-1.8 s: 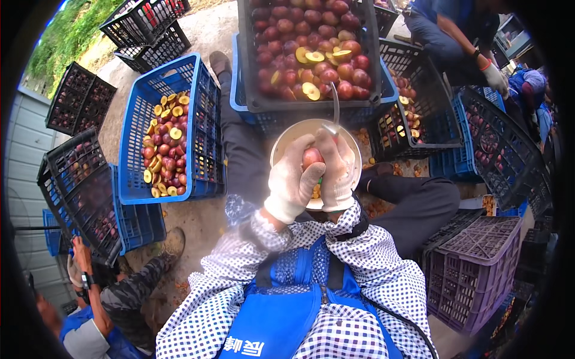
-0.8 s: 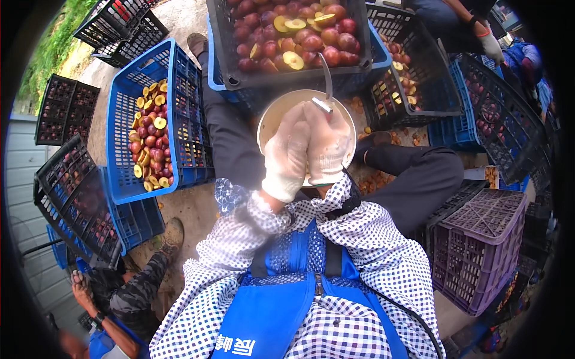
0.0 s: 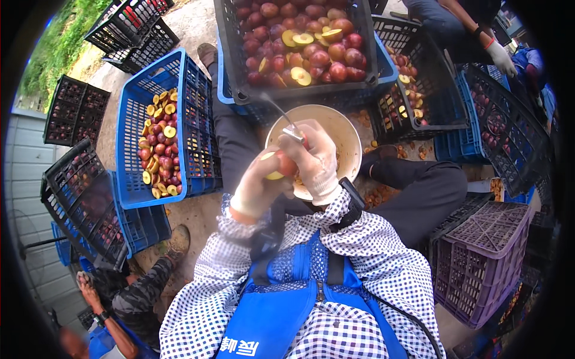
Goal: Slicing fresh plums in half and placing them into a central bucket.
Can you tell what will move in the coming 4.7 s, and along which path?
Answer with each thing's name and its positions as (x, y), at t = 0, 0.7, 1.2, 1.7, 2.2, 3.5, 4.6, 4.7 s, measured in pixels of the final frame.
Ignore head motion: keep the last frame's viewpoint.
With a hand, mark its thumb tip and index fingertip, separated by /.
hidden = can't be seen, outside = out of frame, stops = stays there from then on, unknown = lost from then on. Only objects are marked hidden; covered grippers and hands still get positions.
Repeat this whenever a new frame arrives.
curved knife with red handle: (295, 131) (348, 156) (327, 167) (338, 155) (336, 155) (303, 154) (307, 167) (307, 167)
dark red plum: hidden hidden hidden hidden hidden (296, 160) (285, 164) (285, 164)
left hand: (264, 153)/(281, 148) (288, 44)/(285, 49) (266, 48)/(253, 48) (266, 46)/(262, 44) (266, 45)/(255, 36) (289, 153)/(298, 146) (260, 145)/(296, 153) (261, 145)/(297, 153)
right hand: (288, 139)/(291, 142) (334, 159)/(332, 162) (319, 172)/(321, 177) (327, 160)/(326, 164) (326, 159)/(324, 165) (303, 173)/(311, 171) (308, 179)/(304, 184) (306, 180)/(301, 185)

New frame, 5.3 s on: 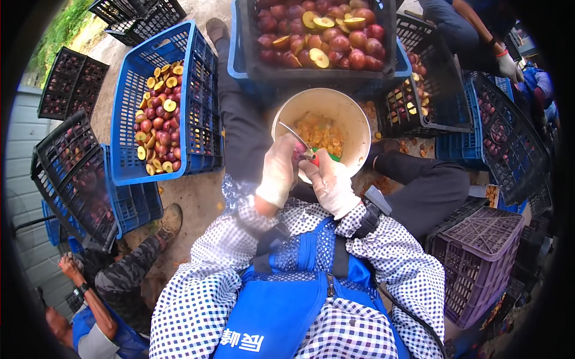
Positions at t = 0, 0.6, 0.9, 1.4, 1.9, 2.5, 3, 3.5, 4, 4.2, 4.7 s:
curved knife with red handle: (308, 152) (304, 144) (346, 151) (321, 158) (312, 154) (325, 150) (325, 151) (355, 171) (353, 102) (360, 113) (323, 104)
dark red plum: (299, 153) (292, 145) (279, 129) (300, 133) (302, 136) (315, 145) (312, 144) (277, 140) (322, 141) (326, 142) (314, 139)
left hand: (294, 139)/(301, 148) (290, 136)/(293, 142) (264, 116)/(288, 124) (280, 128)/(309, 124) (305, 142)/(314, 131) (317, 155)/(309, 120) (328, 168)/(328, 135) (291, 165)/(291, 137) (329, 136)/(321, 106) (343, 150)/(326, 120) (302, 118)/(311, 114)
right hand: (303, 164)/(313, 163) (299, 157)/(299, 164) (340, 170)/(333, 173) (317, 170)/(324, 168) (305, 164)/(311, 162) (313, 173)/(308, 156) (317, 171)/(308, 157) (359, 177)/(351, 179) (331, 111)/(323, 116) (337, 117)/(334, 119) (313, 114)/(320, 116)

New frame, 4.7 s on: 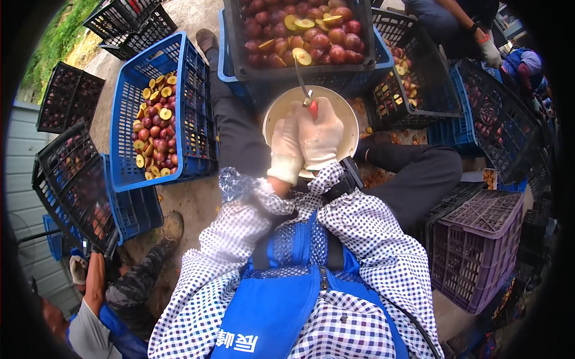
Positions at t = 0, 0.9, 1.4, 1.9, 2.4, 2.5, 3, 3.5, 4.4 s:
curved knife with red handle: (308, 99) (327, 109) (382, 99) (387, 120) (364, 121) (363, 122) (361, 101) (325, 117) (312, 141)
dark red plum: (304, 133) (309, 155) (313, 41) (300, 51) (300, 51) (300, 51) hidden hidden hidden
purple-red plum: hidden hidden hidden hidden hidden hidden (293, 53) (313, 121) (291, 117)
left hand: (290, 113)/(299, 110) (316, 149)/(325, 142) (318, 37)/(311, 34) (142, 88)/(129, 91) (280, 30)/(289, 14) (279, 28)/(286, 12) (273, 39)/(303, 40) (302, 102)/(319, 108) (266, 109)/(297, 102)
right hand: (300, 108)/(307, 110) (315, 118)/(315, 119) (371, 97)/(366, 101) (377, 117)/(370, 123) (358, 120)/(351, 129) (356, 120)/(349, 130) (362, 109)/(347, 114) (322, 131)/(327, 136) (306, 151)/(314, 151)

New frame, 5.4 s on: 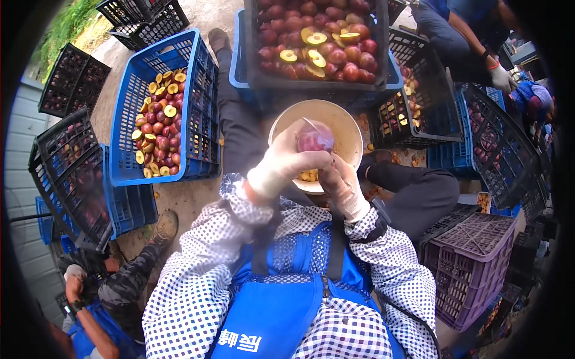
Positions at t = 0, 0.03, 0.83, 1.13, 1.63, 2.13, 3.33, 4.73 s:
curved knife with red handle: (327, 151) (327, 152) (373, 152) (346, 100) (322, 114) (368, 120) (349, 155) (332, 153)
purple-red plum: (315, 140) (316, 138) (290, 130) (318, 126) (314, 141) (328, 152) (296, 61) hidden
left hand: (328, 153)/(328, 131) (325, 149)/(328, 132) (302, 148)/(310, 115) (326, 132)/(327, 111) (307, 115)/(322, 121) (321, 140)/(333, 145) (297, 48)/(291, 45) (298, 121)/(324, 137)
right hand: (317, 170)/(307, 158) (316, 169)/(306, 157) (366, 161)/(353, 156) (335, 106)/(326, 110) (314, 117)/(321, 126) (357, 119)/(349, 117) (338, 159)/(337, 161) (327, 165)/(334, 165)

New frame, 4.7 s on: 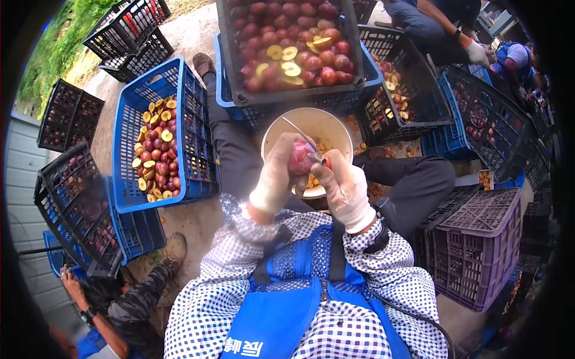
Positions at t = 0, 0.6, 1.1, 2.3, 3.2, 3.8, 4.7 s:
curved knife with red handle: (317, 155) (301, 165) (305, 164) (308, 164) (353, 141) (328, 119) (322, 128)
purple-red plum: (301, 157) (288, 161) (287, 148) (293, 150) (278, 144) (306, 149) (308, 167)
left hand: (280, 131)/(309, 142) (278, 144)/(291, 148) (259, 135)/(291, 135) (305, 159)/(304, 142) (286, 157)/(290, 126) (314, 147)/(304, 124) (306, 152)/(321, 151)
right hand: (313, 168)/(321, 166) (303, 177)/(301, 183) (299, 172)/(308, 175) (304, 175)/(297, 167) (346, 149)/(336, 149) (309, 122)/(309, 122) (307, 147)/(307, 137)

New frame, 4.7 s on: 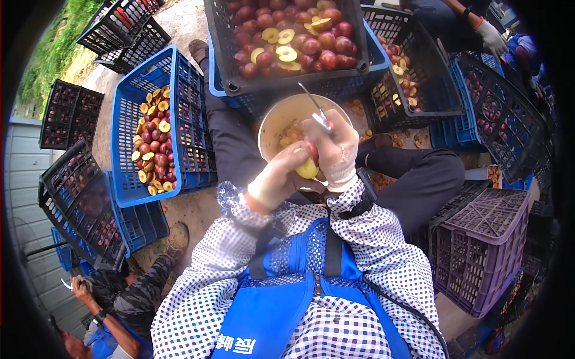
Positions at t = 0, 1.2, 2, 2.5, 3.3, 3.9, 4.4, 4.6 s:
curved knife with red handle: (322, 119) (352, 141) (344, 146) (356, 126) (311, 147) (299, 143) (301, 151) (303, 152)
pale red plum: hidden hidden hidden (266, 48) (298, 144) (289, 145) (289, 152) (292, 153)
left hand: (303, 146)/(322, 144) (283, 25)/(264, 17) (280, 29)/(268, 18) (259, 30)/(277, 35) (281, 119)/(306, 133) (277, 126)/(295, 138) (280, 132)/(296, 145) (281, 133)/(297, 146)
right hand: (305, 140)/(305, 129) (345, 138)/(336, 151) (340, 149)/(332, 150) (359, 130)/(340, 134) (307, 159)/(317, 154) (299, 157)/(307, 151) (301, 162)/(308, 158) (304, 163)/(311, 159)

